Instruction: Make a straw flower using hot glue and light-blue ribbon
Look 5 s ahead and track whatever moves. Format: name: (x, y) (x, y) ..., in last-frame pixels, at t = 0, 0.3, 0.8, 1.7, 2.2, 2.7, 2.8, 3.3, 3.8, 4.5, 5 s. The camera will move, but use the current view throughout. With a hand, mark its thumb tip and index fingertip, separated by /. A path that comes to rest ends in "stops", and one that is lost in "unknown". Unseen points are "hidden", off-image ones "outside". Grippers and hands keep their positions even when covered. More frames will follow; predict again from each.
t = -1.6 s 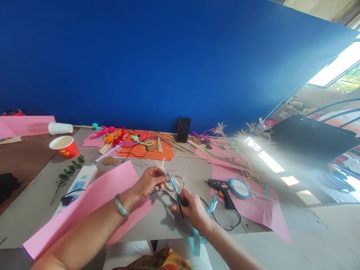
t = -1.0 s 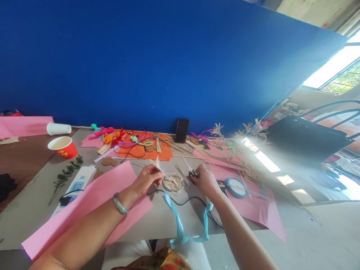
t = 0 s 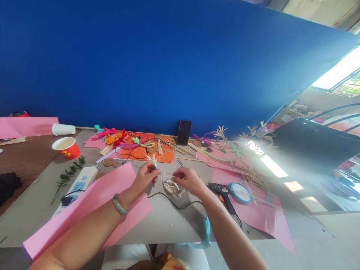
small straw flower: (153, 161) (151, 159) (156, 157) (161, 159) (166, 158) (170, 165) (170, 165) (168, 165) (168, 164) (170, 163) (171, 162)
left hand: (162, 169)/(155, 170) (159, 168)/(154, 168) (161, 167)/(157, 167) (164, 172)/(162, 175) (165, 170)/(161, 176) (168, 177)/(163, 179) (168, 177)/(163, 179) (167, 178)/(162, 179) (167, 176)/(161, 180) (167, 174)/(164, 179) (164, 168)/(166, 178)
right hand: (173, 177)/(174, 178) (158, 173)/(160, 176) (160, 172)/(161, 177) (162, 172)/(165, 180) (164, 172)/(166, 171) (166, 173)/(168, 178) (166, 173)/(168, 179) (165, 173)/(168, 178) (165, 172)/(167, 178) (166, 170)/(168, 175) (167, 169)/(168, 174)

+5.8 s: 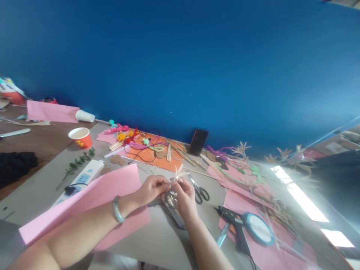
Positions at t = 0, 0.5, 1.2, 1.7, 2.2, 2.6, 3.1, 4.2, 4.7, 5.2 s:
small straw flower: (178, 173) (178, 173) (181, 175) (181, 174) (181, 175) (179, 175) (178, 174) (173, 177) (167, 183) (165, 182)
left hand: (172, 185)/(169, 190) (171, 185)/(170, 189) (172, 182)/(168, 192) (171, 181)/(169, 188) (171, 181)/(169, 190) (174, 186)/(168, 191) (173, 187)/(170, 188) (168, 182)/(170, 178) (166, 175)/(165, 179) (166, 174)/(168, 175)
right hand: (172, 181)/(174, 184) (173, 180)/(175, 185) (173, 179)/(174, 185) (174, 179)/(175, 185) (173, 180)/(176, 186) (172, 181)/(175, 187) (172, 180)/(174, 188) (172, 182)/(171, 187) (173, 184)/(168, 185) (170, 185)/(165, 186)

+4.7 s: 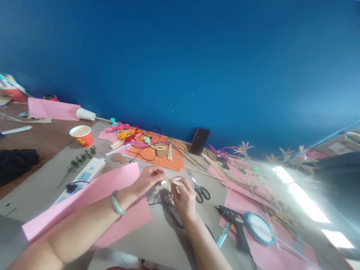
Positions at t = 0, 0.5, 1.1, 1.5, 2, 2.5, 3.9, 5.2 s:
small straw flower: (168, 182) (166, 181) (167, 179) (168, 179) (174, 176) (169, 179) (193, 165) (292, 161)
left hand: (167, 174)/(166, 178) (167, 173)/(169, 174) (166, 172)/(163, 175) (166, 172)/(163, 174) (169, 176)/(166, 182) (169, 178)/(168, 177) (161, 165)/(162, 169) (167, 177)/(168, 177)
right hand: (174, 183)/(169, 184) (172, 184)/(167, 185) (172, 184)/(168, 186) (173, 183)/(170, 185) (176, 182)/(174, 184) (173, 184)/(168, 185) (187, 172)/(187, 174) (272, 180)/(270, 180)

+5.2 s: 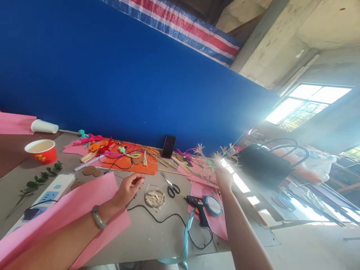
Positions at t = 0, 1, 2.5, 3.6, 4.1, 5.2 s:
left hand: (143, 179)/(145, 179) (151, 183)/(149, 188) (132, 181)/(129, 192) (137, 189)/(136, 197) (137, 189)/(133, 197) (126, 190)/(131, 195)
right hand: (216, 168)/(215, 168) (152, 204)/(156, 206) (133, 180)/(133, 181) (139, 189)/(138, 194) (140, 189)/(140, 195) (141, 183)/(142, 194)

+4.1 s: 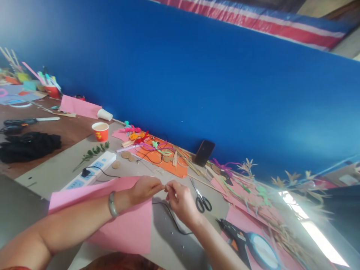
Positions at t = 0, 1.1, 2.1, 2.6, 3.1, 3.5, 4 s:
left hand: (164, 185)/(158, 193) (154, 183)/(157, 190) (162, 174)/(163, 184) (162, 173)/(159, 182) (158, 168)/(157, 182) (162, 173)/(160, 181) (161, 173)/(162, 180)
right hand: (168, 186)/(166, 193) (170, 180)/(169, 193) (168, 184)/(165, 184) (171, 181)/(168, 181) (175, 180)/(173, 191) (167, 183)/(166, 190) (167, 185)/(166, 189)

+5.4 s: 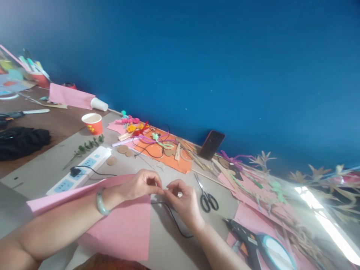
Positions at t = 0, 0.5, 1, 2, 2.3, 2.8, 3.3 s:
left hand: (165, 192)/(160, 191) (163, 194)/(158, 194) (162, 191)/(157, 194) (164, 195)/(159, 191) (164, 194)/(158, 192) (162, 201)/(157, 198) (161, 185)/(156, 188)
right hand: (165, 189)/(168, 191) (161, 192)/(168, 192) (161, 190)/(168, 192) (163, 190)/(169, 190) (161, 191)/(169, 190) (156, 196)/(166, 194) (163, 187)/(167, 188)

